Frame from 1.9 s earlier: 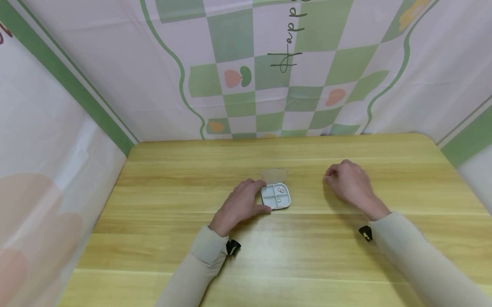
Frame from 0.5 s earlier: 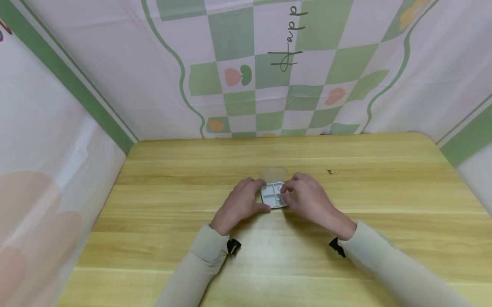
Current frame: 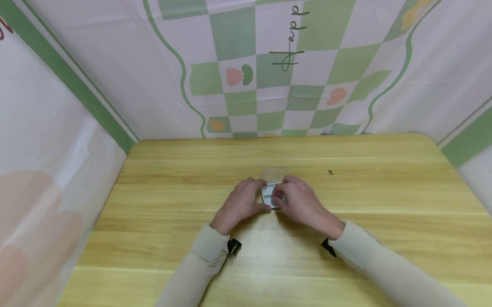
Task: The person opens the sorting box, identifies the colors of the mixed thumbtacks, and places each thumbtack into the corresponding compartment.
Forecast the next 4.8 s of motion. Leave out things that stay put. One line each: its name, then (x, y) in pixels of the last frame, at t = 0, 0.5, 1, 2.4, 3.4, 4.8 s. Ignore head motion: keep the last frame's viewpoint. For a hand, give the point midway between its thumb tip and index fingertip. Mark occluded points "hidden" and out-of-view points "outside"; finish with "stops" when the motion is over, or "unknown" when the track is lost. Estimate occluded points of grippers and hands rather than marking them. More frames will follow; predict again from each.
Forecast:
right hand: (284, 200) (283, 201) (283, 201) (300, 192) (323, 180) (345, 174)

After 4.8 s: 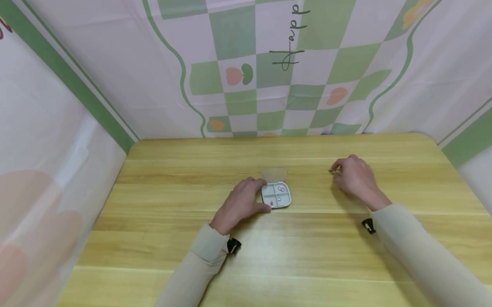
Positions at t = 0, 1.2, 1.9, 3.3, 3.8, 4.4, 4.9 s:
shiny orange-gold thumbtack: (333, 172) (333, 173) (322, 175) (289, 188) (277, 193) (271, 199) (271, 199)
right hand: (345, 174) (345, 175) (333, 178) (300, 190) (288, 196) (284, 200) (283, 200)

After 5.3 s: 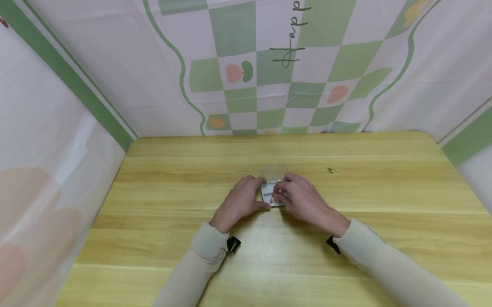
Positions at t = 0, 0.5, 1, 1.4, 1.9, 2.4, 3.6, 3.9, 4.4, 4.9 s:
green thumbtack: (330, 169) (330, 169) (330, 169) (330, 169) (330, 169) (330, 169) (331, 169) (328, 171) (314, 176) (301, 182)
right hand: (285, 196) (299, 187) (318, 177) (331, 173) (339, 173) (344, 170) (343, 172) (339, 173) (325, 178) (312, 184)

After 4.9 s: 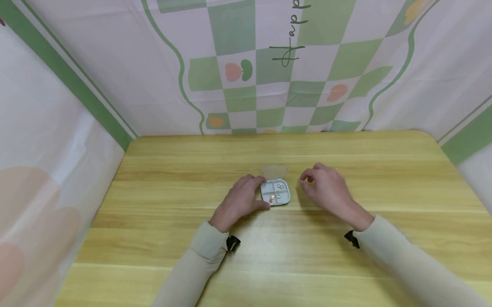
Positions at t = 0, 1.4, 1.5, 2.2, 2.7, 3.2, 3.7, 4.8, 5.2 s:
green thumbtack: (301, 181) (271, 187) stops
right hand: (311, 183) (284, 188) (283, 187) (282, 187) (285, 187) (291, 187) (302, 183) (327, 174) (333, 171)

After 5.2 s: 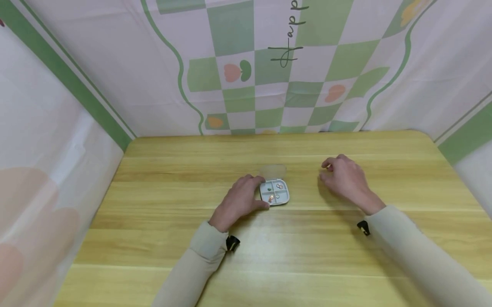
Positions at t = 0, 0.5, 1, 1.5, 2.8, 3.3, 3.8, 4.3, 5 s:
green thumbtack: (334, 168) (334, 168) (334, 168) (335, 169) (330, 168) (317, 171) (302, 175) (285, 181) (273, 185)
right hand: (332, 171) (341, 169) (347, 169) (347, 171) (341, 170) (329, 173) (314, 177) (298, 184) (285, 188)

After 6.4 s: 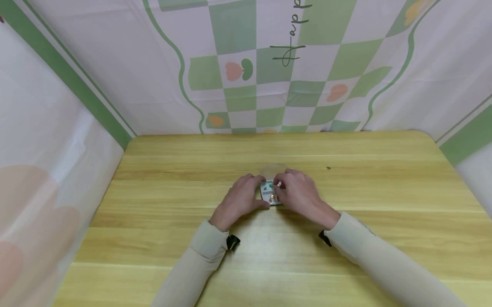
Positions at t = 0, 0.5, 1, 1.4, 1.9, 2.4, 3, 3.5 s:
right hand: (286, 186) (295, 184) (308, 180) (320, 175) (334, 168) (339, 169) (340, 169) (334, 169)

